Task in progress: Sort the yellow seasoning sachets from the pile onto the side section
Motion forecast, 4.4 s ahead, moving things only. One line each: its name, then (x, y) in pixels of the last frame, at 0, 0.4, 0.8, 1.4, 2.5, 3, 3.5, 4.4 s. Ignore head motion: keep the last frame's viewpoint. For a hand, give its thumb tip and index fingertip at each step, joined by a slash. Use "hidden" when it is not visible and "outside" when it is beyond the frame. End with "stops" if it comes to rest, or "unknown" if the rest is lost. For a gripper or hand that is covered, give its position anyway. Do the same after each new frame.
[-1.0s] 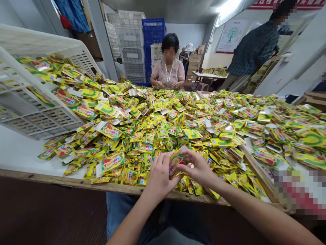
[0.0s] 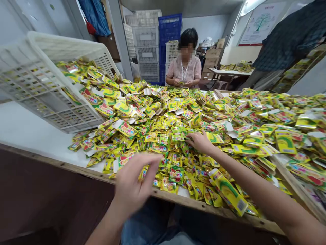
yellow-green carton: (125, 129) (125, 129) (125, 129) (125, 129) (178, 166) (182, 167) (183, 165) hidden
bunch of yellow seasoning sachets: hidden (193, 143) (194, 139) (183, 156) (195, 150) (189, 156) hidden hidden
left hand: (150, 165)/(152, 159) (165, 131)/(168, 130) (179, 143)/(173, 143) (173, 151)/(171, 153) (184, 170)/(175, 151) (185, 170)/(179, 157) (189, 170)/(183, 157) (177, 170)/(177, 160)
right hand: (185, 140)/(184, 139) (191, 144)/(190, 144) (192, 139)/(193, 135) (179, 160)/(179, 155) (194, 155)/(197, 147) (189, 161)/(184, 158) (183, 170)/(183, 168) (277, 110)/(288, 106)

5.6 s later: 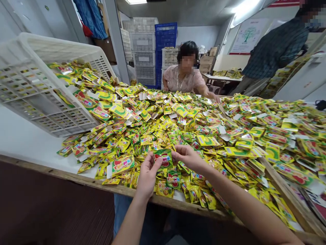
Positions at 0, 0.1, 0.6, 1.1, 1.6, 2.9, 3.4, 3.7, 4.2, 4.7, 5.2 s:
yellow-green carton: (122, 165) (122, 165) (122, 165) (120, 165) (126, 154) (173, 164) (176, 162) (183, 163) hidden hidden hidden
bunch of yellow seasoning sachets: (164, 158) (164, 159) (165, 163) (178, 164) (185, 161) (177, 153) hidden hidden hidden hidden hidden
left hand: (163, 157)/(160, 156) (163, 158)/(160, 156) (161, 161)/(158, 160) (142, 160)/(134, 156) (135, 152)/(119, 149) (176, 170)/(168, 154) (175, 165)/(169, 157) (183, 166)/(176, 159) (144, 147)/(144, 143) (149, 143)/(149, 139) (173, 168)/(178, 163)
right hand: (169, 155)/(172, 159) (171, 154)/(172, 159) (172, 161)/(171, 155) (176, 164)/(178, 164) (183, 160)/(183, 157) (178, 155)/(179, 155) (179, 164)/(174, 167) (189, 164)/(189, 150) (217, 126)/(217, 122) (187, 148)/(181, 149) (182, 153)/(181, 149)

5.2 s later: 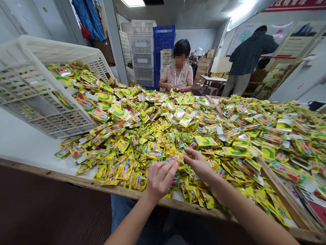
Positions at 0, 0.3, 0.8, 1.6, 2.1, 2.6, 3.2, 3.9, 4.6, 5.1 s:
yellow-green carton: hidden hidden hidden (142, 133) (167, 149) (174, 164) (174, 160) (173, 168) (239, 160) (306, 152)
bunch of yellow seasoning sachets: (177, 157) (174, 161) (193, 161) (195, 161) (194, 136) (182, 154) hidden hidden hidden hidden
left hand: (171, 168)/(176, 162) (174, 171)/(178, 166) (117, 134)/(119, 130) (146, 142)/(140, 133) (167, 157)/(160, 144) (175, 169)/(169, 156) (177, 166)/(170, 155) (174, 171)/(165, 164) (173, 172)/(170, 162) (175, 152)/(177, 148)
right hand: (180, 153)/(179, 149) (175, 154)/(176, 153) (189, 160)/(191, 156) (190, 159)/(192, 156) (192, 142)/(193, 137) (180, 160)/(178, 158) (174, 162)/(174, 154) (179, 166)/(179, 165) (212, 137)/(209, 132) (191, 149)/(185, 148)

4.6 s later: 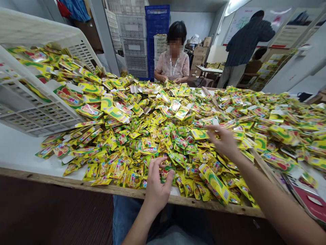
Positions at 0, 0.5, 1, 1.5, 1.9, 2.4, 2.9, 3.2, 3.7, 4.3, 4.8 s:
yellow-green carton: (237, 153) (302, 144) stops
yellow-green carton: (118, 114) (118, 114) (118, 114) (118, 114) (118, 114) (121, 110) (145, 120) (174, 158) (177, 167) (176, 156) (172, 163)
bunch of yellow seasoning sachets: hidden hidden (180, 145) (173, 155) (169, 159) (185, 161) (198, 151) (192, 149) (186, 155) hidden hidden
left hand: (169, 168)/(165, 158) (171, 146)/(173, 143) (164, 151)/(167, 151) (166, 172)/(172, 171) (160, 167)/(165, 172) (123, 115)/(118, 103) (138, 120)/(139, 116) (181, 167)/(170, 149) (183, 171)/(172, 156) (175, 159)/(166, 149) (169, 166)/(163, 160)
right hand: (210, 130)/(206, 125) (187, 143)/(182, 142) (180, 150)/(179, 140) (174, 147)/(175, 141) (170, 151)/(168, 152) (185, 158)/(183, 156) (199, 149)/(200, 146) (195, 150)/(195, 145) (184, 158)/(187, 154) (177, 157)/(173, 156) (175, 163)/(178, 152)

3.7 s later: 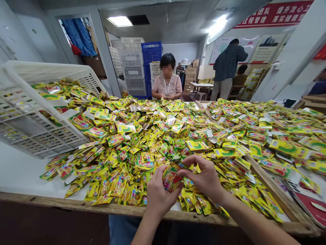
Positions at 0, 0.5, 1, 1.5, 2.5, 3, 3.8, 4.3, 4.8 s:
yellow-green carton: (172, 177) (171, 168) (168, 174) (256, 128) hidden hidden hidden hidden hidden
bunch of yellow seasoning sachets: hidden hidden hidden hidden (179, 143) (176, 150) (164, 164) (226, 173) (242, 169)
left hand: (180, 182)/(169, 168) (172, 171)/(164, 162) (167, 178)/(161, 173) (166, 184)/(164, 179) unknown
right hand: (178, 169)/(182, 165) (173, 168)/(171, 168) (172, 175)/(175, 165) (240, 132)/(240, 128) (178, 145)/(177, 143) (177, 148)/(174, 149) (169, 164)/(167, 162) (223, 174)/(219, 167) (240, 171)/(237, 165)

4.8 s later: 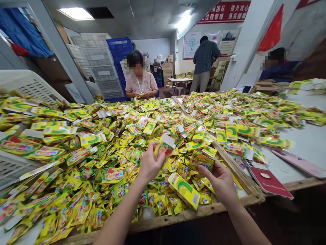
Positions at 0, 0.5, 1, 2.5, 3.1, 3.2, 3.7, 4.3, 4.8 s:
yellow-green carton: (164, 146) (163, 183) (149, 188) (136, 179) hidden hidden hidden hidden hidden
bunch of yellow seasoning sachets: (201, 162) (177, 167) (159, 168) hidden hidden hidden hidden hidden hidden
bunch of yellow seasoning sachets: hidden hidden hidden hidden hidden hidden hidden (160, 141) (152, 155)
left hand: (165, 153)/(159, 144) (168, 188)/(162, 172) (160, 192)/(151, 176) (144, 180)/(138, 169) outside/(123, 228) outside unknown
right hand: (199, 165)/(198, 158) (177, 173)/(173, 174) (159, 175)/(163, 169) (145, 178)/(144, 176) (212, 124)/(223, 116) (196, 129)/(199, 124) (151, 148)/(155, 142) (157, 144)/(156, 140) (149, 155)/(152, 153)

